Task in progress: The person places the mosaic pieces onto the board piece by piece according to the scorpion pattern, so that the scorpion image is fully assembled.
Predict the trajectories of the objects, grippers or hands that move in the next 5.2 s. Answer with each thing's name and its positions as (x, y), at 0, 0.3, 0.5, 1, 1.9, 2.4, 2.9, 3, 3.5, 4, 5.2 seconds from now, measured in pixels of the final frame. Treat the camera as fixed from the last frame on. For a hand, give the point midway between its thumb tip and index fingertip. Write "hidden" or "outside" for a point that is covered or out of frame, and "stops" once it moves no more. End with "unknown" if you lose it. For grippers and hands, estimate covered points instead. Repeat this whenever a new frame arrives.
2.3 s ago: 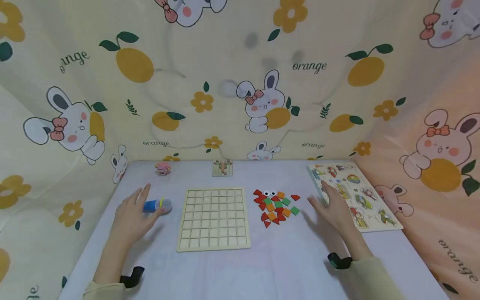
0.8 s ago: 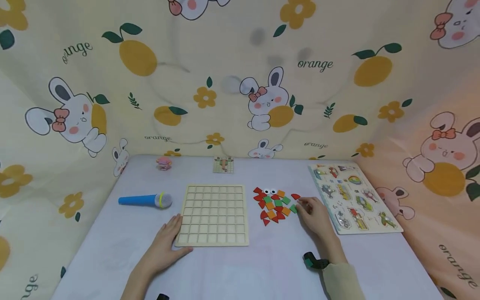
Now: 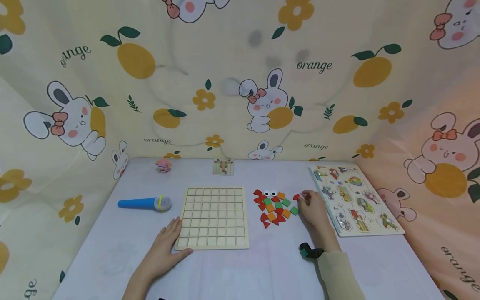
red quarter-circle mosaic piece: (296, 197) (296, 195) (296, 195) (292, 191) (243, 193) (240, 198) stops
right hand: (304, 196) (302, 197) (303, 196) (298, 192) (249, 195) (244, 195) (245, 198) (245, 198) (243, 198) (245, 199) (241, 198)

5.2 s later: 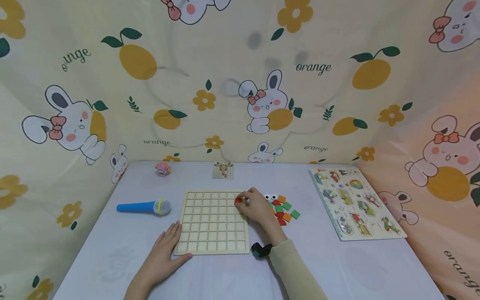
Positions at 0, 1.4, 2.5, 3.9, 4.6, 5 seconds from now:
red quarter-circle mosaic piece: hidden hidden (258, 196) (256, 185) (234, 193) (234, 192)
right hand: (241, 201) (255, 191) (262, 196) (257, 187) (235, 195) (237, 190)

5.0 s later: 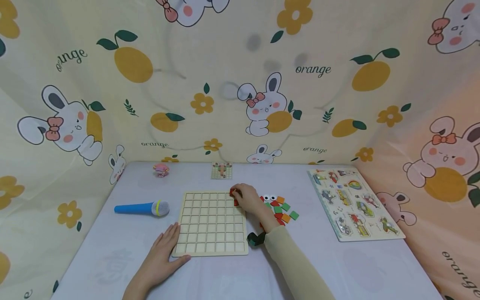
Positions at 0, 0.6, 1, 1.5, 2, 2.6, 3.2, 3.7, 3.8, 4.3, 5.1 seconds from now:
right hand: (235, 191) (234, 192) (233, 195) (234, 195) (235, 195) (235, 195) (237, 194) (256, 180) (266, 181) (295, 201) (300, 215)

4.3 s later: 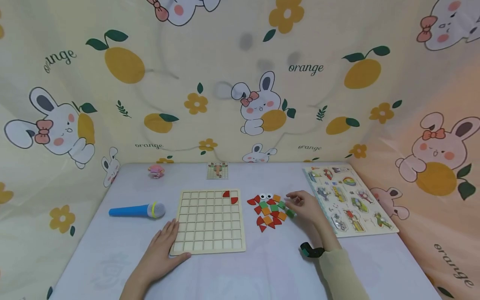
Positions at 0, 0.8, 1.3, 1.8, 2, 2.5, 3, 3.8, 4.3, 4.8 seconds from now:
green square mosaic piece: (290, 213) (291, 212) (288, 204) (261, 195) (247, 193) (230, 198) (227, 200) stops
right hand: (290, 199) (296, 213) (293, 206) (266, 195) (253, 193) (234, 197) (232, 200) (232, 193) stops

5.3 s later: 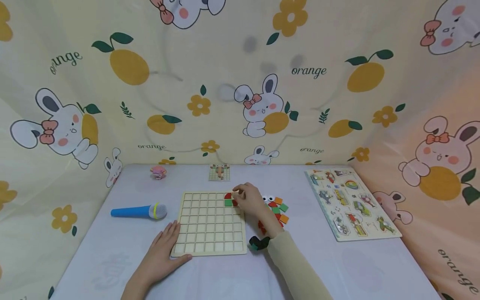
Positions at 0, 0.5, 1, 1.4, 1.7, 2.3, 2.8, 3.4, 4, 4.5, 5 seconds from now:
round white eye mosaic piece: (271, 198) (271, 198) (271, 198) (271, 197) (272, 194) (272, 193) (257, 187) (225, 189) (220, 195) stops
right hand: (238, 193) (272, 191) (276, 197) (274, 196) (275, 193) (275, 193) (260, 189) (230, 191) (224, 196) stops

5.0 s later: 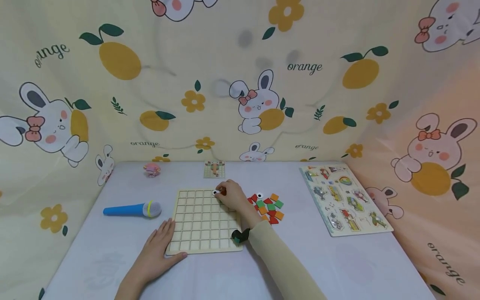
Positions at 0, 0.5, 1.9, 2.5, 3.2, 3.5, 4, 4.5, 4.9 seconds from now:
small red mosaic piece: (248, 201) (248, 201) (248, 201) (248, 201) (246, 198) (235, 195) (217, 201) stops
right hand: (219, 193) (219, 193) (273, 192) (255, 201) (250, 199) (239, 195) (222, 201) (220, 203) (222, 198)

